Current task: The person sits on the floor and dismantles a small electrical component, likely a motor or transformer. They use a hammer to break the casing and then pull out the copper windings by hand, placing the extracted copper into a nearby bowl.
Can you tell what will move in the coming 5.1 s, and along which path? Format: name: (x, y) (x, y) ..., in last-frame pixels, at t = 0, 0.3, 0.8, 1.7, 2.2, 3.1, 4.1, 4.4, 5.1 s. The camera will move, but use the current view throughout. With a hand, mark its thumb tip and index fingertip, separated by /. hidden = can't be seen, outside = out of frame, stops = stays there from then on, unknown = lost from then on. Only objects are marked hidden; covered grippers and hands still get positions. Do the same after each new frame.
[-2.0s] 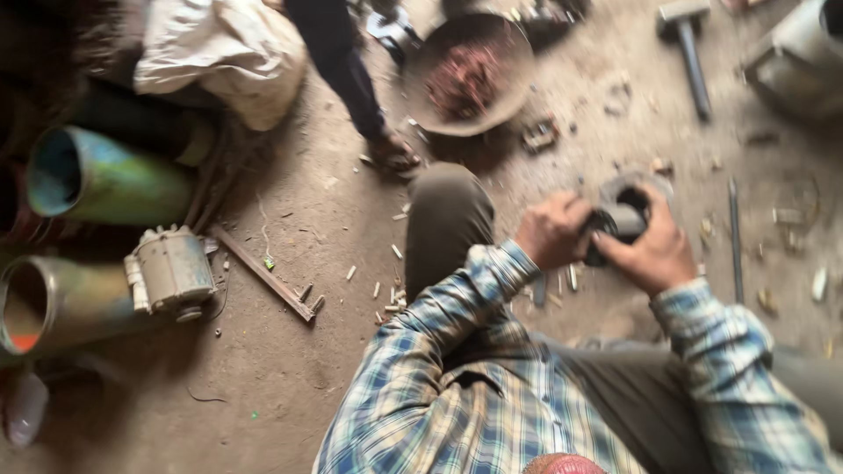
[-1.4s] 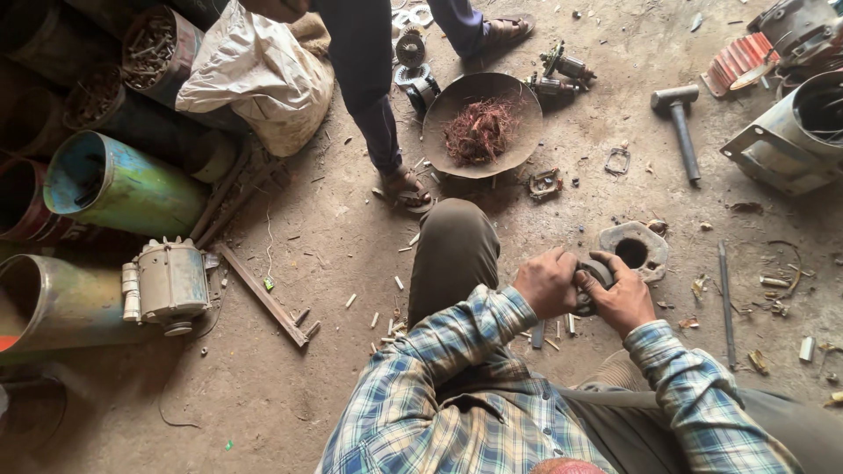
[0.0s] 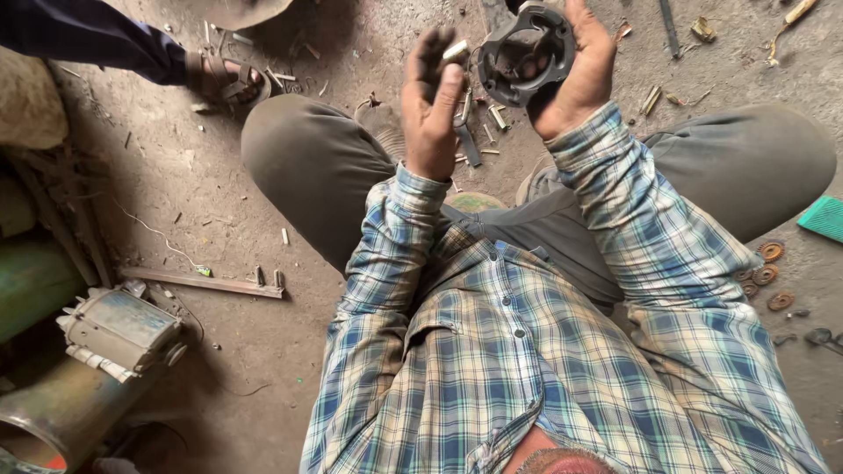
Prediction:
dark metal stator core: (524, 54) (500, 86) (468, 105) (470, 111) (477, 106) (477, 98) (466, 66) (456, 92) (445, 89)
white insulation piece: hidden hidden hidden hidden hidden hidden hidden (451, 47) (495, 80)
left hand: (452, 71)/(434, 28) (472, 87)/(471, 45) (473, 114)/(457, 62) (476, 116)/(458, 62) (481, 95)/(454, 57) (471, 88)/(467, 66) (455, 57)/(445, 49) (448, 69)/(429, 53) (401, 84)/(424, 67)
right hand: outside/(541, 2) (532, 19)/(497, 40) (484, 88)/(476, 77) (489, 90)/(490, 86) (494, 88)/(504, 93) (490, 93)/(497, 95) (482, 84)/(497, 83) (494, 71)/(504, 61) (491, 125)/(521, 64)

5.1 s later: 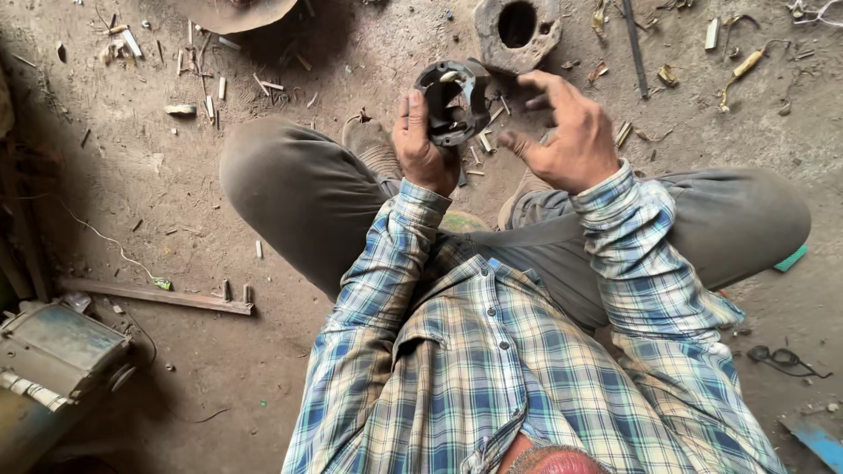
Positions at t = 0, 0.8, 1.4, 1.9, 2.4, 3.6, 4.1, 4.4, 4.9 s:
dark metal stator core: (450, 101) (482, 116) (473, 119) (231, 194) (311, 201) hidden (262, 112) hidden hidden
white insulation piece: (484, 95) (521, 126) stops
left hand: (409, 94)/(431, 79) (470, 112)/(497, 107) (422, 92)/(471, 68) (203, 240)/(189, 139) (275, 193)/(293, 192) (357, 166)/(347, 154) (326, 107)/(292, 70) (456, 108)/(446, 92) (450, 122)/(440, 111)
right hand: (495, 136)/(522, 83) (466, 157)/(537, 49) (483, 132)/(537, 47) (551, 75)/(583, 14) (781, 59)/(778, 40) unknown

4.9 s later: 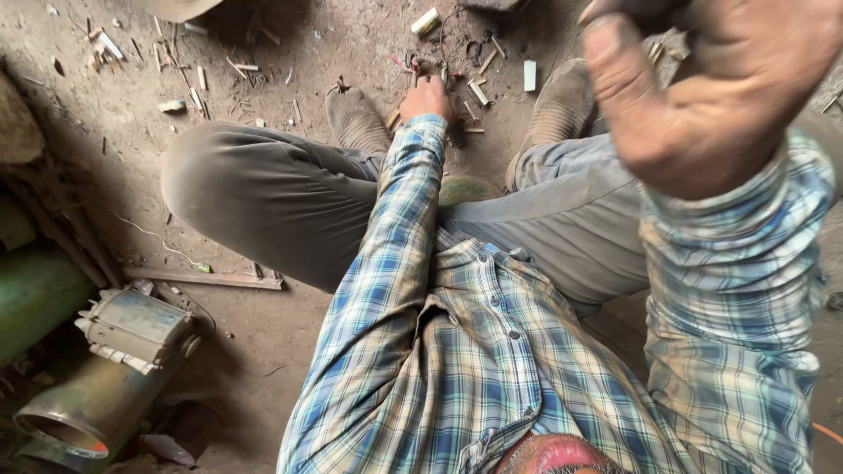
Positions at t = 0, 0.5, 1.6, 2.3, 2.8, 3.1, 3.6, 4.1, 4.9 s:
copper coil with yellow insulation: (428, 72) (445, 17) (431, 65) (427, 59) (442, 66) (437, 64) (445, 37) (454, 31) (461, 40)
left hand: (448, 95)/(436, 83) (429, 35)/(438, 26) (400, 11)/outside (393, 5)/outside (422, 30)/(437, 14) (425, 20)/(445, 7) outside (423, 29)/(426, 18) (451, 61)/(430, 31)
right hand: (647, 60)/(684, 8) (576, 42)/outside (491, 46)/(479, 25) (463, 65)/(456, 44) (472, 30)/(473, 20) (472, 19)/(462, 15) outside/(573, 11) (755, 52)/(736, 46) outside

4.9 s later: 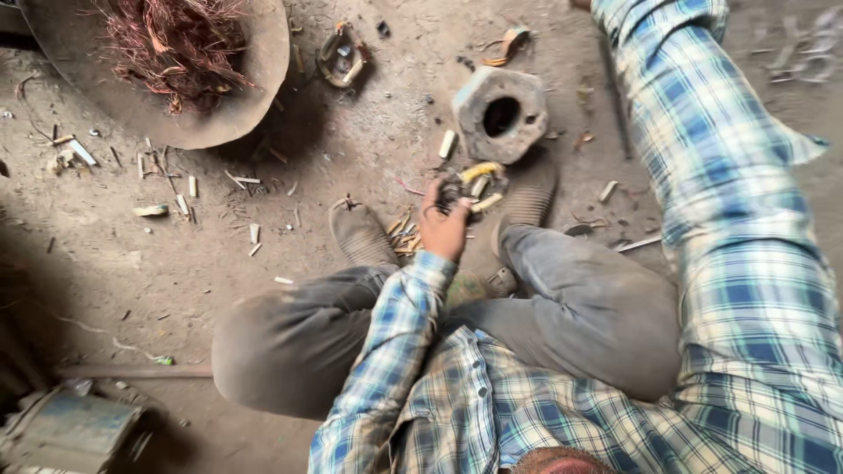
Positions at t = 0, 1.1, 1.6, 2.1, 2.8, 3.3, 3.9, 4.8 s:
copper coil with yellow insulation: (474, 188) (477, 145) (460, 110) (467, 102) (470, 104) (466, 102) (465, 98) (455, 100)
hammer: hidden hidden (603, 77) (591, 43) (512, 39) (480, 73) (508, 56) (611, 20)
left hand: (464, 200)/(444, 176) (466, 163)/(452, 140) (449, 128)/(435, 106) (447, 114)/(443, 113) (451, 110)/(444, 110) (451, 112)/(446, 111) (446, 113)/(440, 112) (439, 115)/(440, 115)
right hand: (747, 175)/(751, 174) (631, 108)/(640, 100) (588, 66)/(590, 65) (601, 19)/(609, 4) (524, 66)/(528, 36) (503, 92)/(502, 71) (528, 84)/(535, 74) (584, 82)/(583, 42)

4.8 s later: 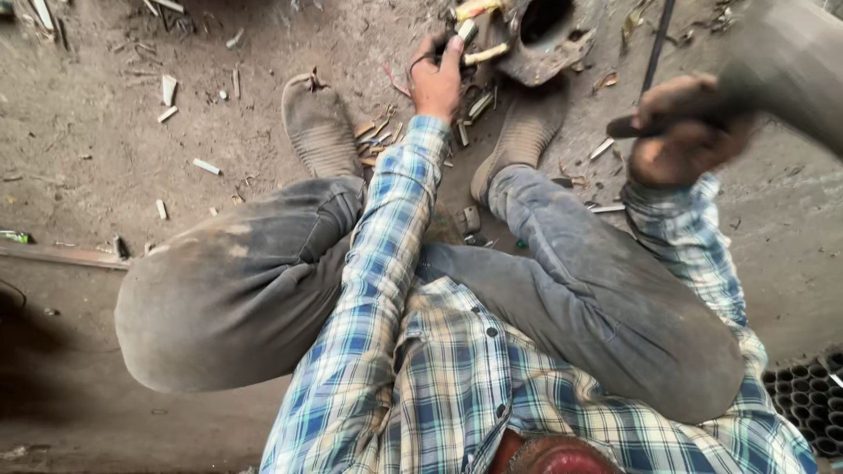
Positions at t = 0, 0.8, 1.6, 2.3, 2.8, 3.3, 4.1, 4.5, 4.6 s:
copper coil with yellow insulation: (479, 32) (478, 19) (480, 26) (483, 19) (480, 20) (487, 20) (492, 7) (485, 10) (484, 9)
hammer: (751, 86) (659, 145) (530, 85) (556, 48) (566, 81) (566, 63) (599, 50) (554, 34) (574, 11)
left hand: (454, 45)/(452, 41) (460, 42)/(435, 13) (446, 42)/(436, 29) (457, 41)/(442, 28) (456, 43)/(449, 42) (479, 63)/(456, 46) outside outside outside
right hand: (673, 140)/(700, 88) (602, 108)/(594, 93) (560, 106)/(562, 90) (567, 80)/(578, 66) (563, 90)/(575, 75) (568, 95)/(587, 76) (600, 95)/(608, 68) (568, 71)/(581, 43) (579, 70)/(593, 44)

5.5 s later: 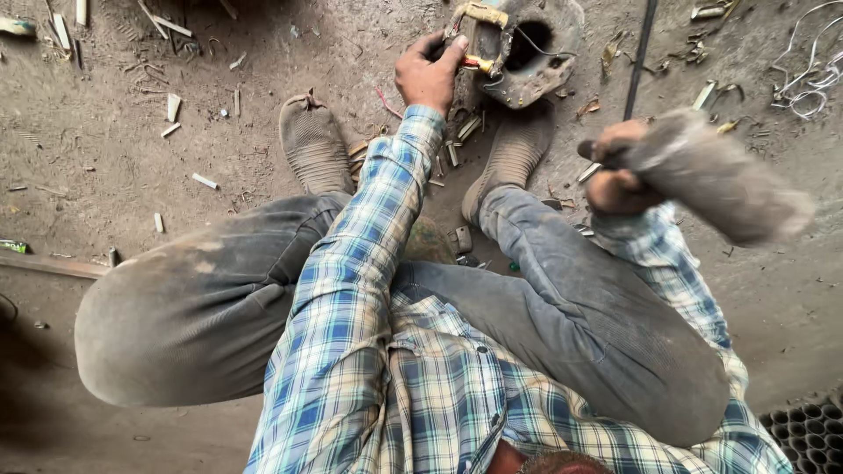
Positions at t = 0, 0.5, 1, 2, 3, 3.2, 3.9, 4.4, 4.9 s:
copper coil with yellow insulation: (479, 38) (485, 22) (480, 29) (514, 91) (560, 258) (557, 254) (553, 259) (584, 259) (591, 233)
hammer: (698, 171) (659, 120) (536, 99) (608, 169) (676, 218) stops
left hand: (463, 38)/(443, 29) (464, 34)/(445, 28) (465, 29)/(449, 27) (476, 93)/(473, 72) (545, 236)/(541, 228) (539, 222)/(527, 223) (533, 228)/(549, 226) (562, 285)/(584, 240) (570, 279)/(583, 242)
right hand: (613, 157)/(616, 132) (614, 143)/(629, 120) (554, 129)/(570, 108) (623, 171)/(657, 146) (589, 251)/(604, 228) (584, 244)/(596, 221) (592, 238)/(582, 206) (655, 225)/(593, 205) (673, 203)/(617, 195)

